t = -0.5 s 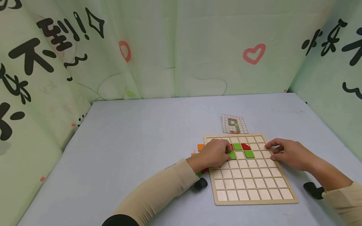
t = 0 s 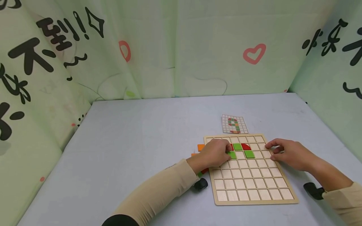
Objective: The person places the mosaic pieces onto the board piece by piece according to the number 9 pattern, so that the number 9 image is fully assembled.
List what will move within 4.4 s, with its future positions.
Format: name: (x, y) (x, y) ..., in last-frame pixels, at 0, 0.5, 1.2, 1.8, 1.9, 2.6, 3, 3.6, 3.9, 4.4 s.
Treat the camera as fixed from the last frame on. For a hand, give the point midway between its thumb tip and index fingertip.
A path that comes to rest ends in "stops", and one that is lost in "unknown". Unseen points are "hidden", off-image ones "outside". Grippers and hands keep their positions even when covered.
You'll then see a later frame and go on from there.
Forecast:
left hand: (237, 153) (237, 154) (236, 157) (236, 155) (235, 153) (220, 145) (210, 142) (201, 147) (198, 153) (197, 163)

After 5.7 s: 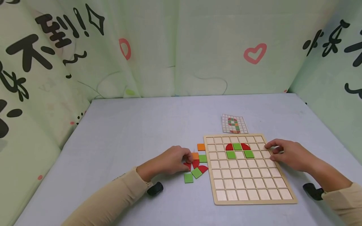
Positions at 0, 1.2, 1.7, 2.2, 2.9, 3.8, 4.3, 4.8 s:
red quarter-circle tile: (188, 166) (197, 160) (206, 159) (214, 158) (220, 159) (226, 161) (230, 162) (232, 163)
left hand: (198, 165) (207, 159) (215, 158) (223, 157) (229, 158) (235, 159) (239, 160) (240, 160)

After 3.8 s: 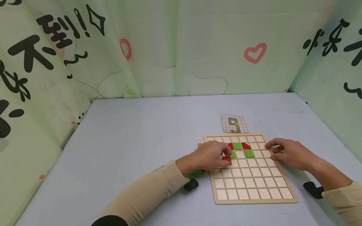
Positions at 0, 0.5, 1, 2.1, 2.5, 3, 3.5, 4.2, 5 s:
red quarter-circle tile: (227, 160) (230, 161) (232, 162) stops
left hand: (236, 158) (239, 159) (240, 160) (242, 160) (242, 160) (240, 159) (240, 158) (241, 158) (225, 151)

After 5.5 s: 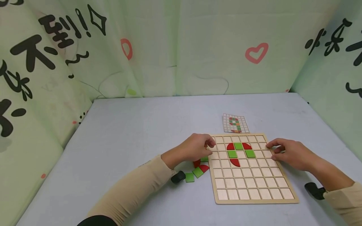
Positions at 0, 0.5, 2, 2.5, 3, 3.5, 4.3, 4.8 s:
orange square tile: (196, 155) (196, 155) (196, 155) (196, 154) (196, 154) (196, 154) (203, 150) (218, 150)
left hand: (219, 149) (209, 147) (202, 153) (202, 153) (202, 152) (202, 152) (207, 149) (222, 149)

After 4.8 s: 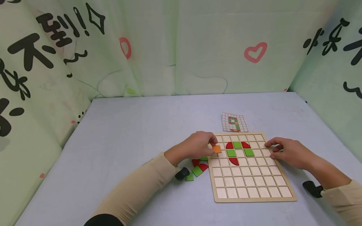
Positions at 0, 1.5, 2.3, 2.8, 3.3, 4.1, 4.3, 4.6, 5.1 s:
orange square tile: (217, 149) (245, 157) (249, 161) (249, 161) (251, 161) stops
left hand: (221, 148) (249, 155) (253, 158) (253, 157) (253, 157) (253, 162) stops

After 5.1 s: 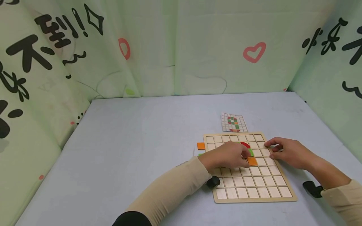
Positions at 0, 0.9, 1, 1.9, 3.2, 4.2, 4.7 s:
left hand: (255, 160) (245, 150) (244, 149) (222, 141) (208, 144) stops

